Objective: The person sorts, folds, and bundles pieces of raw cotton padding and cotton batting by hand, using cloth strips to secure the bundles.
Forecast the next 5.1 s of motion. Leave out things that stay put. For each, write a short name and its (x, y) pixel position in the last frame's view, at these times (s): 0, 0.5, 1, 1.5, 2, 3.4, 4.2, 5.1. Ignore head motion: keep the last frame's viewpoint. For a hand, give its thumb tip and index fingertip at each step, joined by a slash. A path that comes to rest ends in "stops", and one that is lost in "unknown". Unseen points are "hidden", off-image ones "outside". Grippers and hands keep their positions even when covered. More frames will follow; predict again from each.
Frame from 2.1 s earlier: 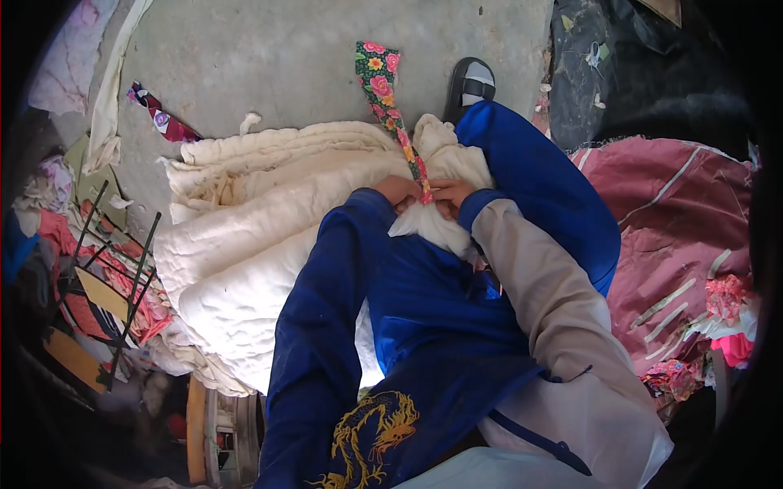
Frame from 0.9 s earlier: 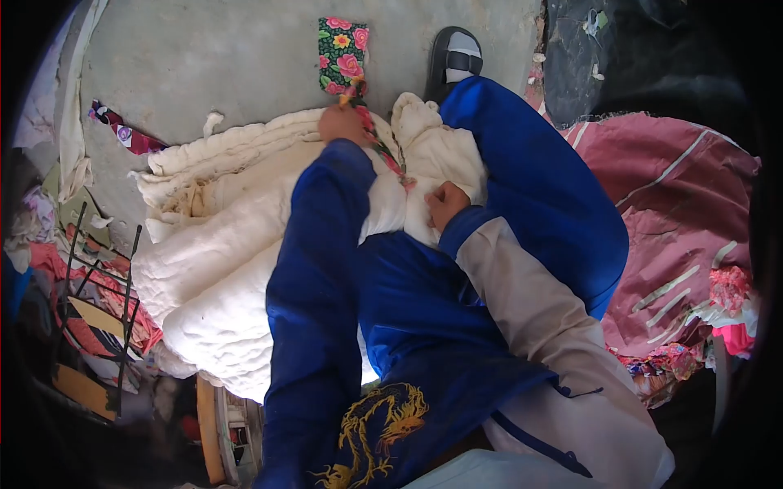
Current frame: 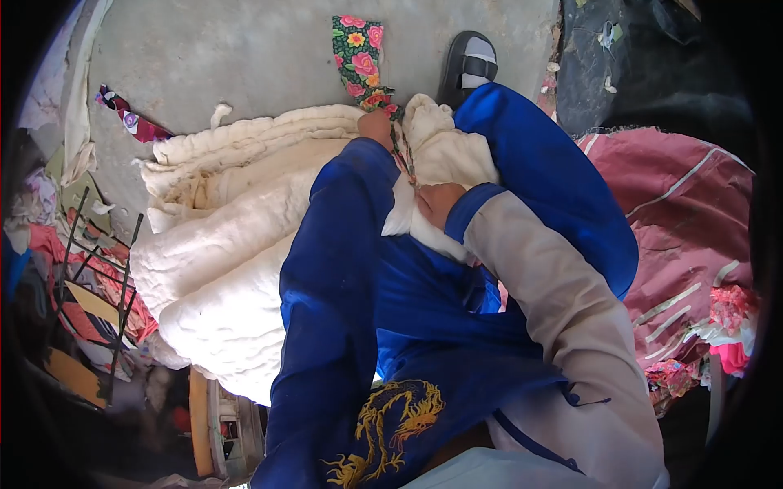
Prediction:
green floral cloth strip: (373, 93) (349, 72) stops
folded stack of white cotton batting: (251, 226) (251, 226) (251, 226) (251, 226) (251, 226) (292, 284) (289, 257) (324, 228)
small white cotton scrap: (102, 208) (102, 208) (102, 208) (102, 208) (102, 208) (102, 208) (102, 208) (99, 191)
left hand: (391, 134)/(383, 120) (298, 178)/(294, 173) (509, 399)/(504, 395) (589, 410)/(577, 397) outside/(524, 478) (232, 396)/(246, 393) (182, 351)/(201, 359) (195, 303)/(207, 320)
right hand: (419, 200)/(426, 200) (431, 225)/(439, 220) (718, 151)/(711, 141) unknown

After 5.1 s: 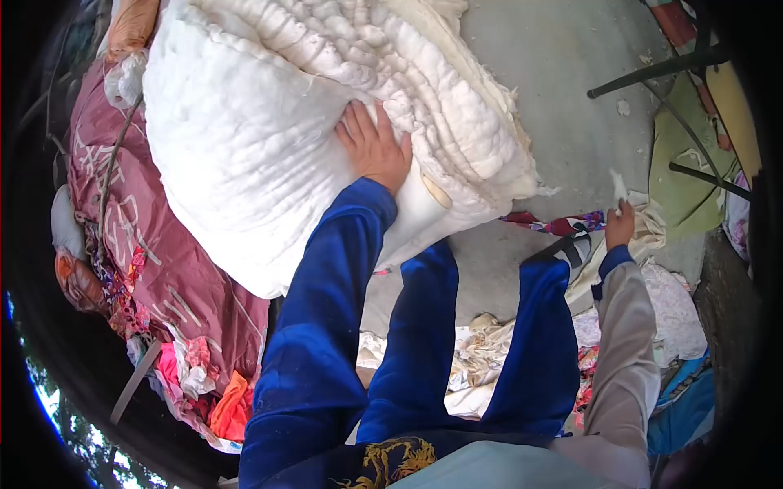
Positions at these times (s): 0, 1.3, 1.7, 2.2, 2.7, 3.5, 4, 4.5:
maroon and purple patterned cloth strip: (557, 225) (554, 222) (495, 256) (477, 331) (365, 460) (328, 373) (199, 362) (133, 334)
left hand: (406, 135)/(377, 102) (440, 163)/(420, 130) (443, 184)/(419, 144) (417, 426)/(418, 412) (360, 477)/(365, 473) (251, 436)/(256, 440) (125, 380)/(128, 378) (25, 293)/(32, 286)
right hand: (612, 210)/(620, 200) (586, 227)/(591, 227) (482, 300)/(481, 300) (446, 432)/(456, 423) outside (82, 352)/(101, 327) unknown

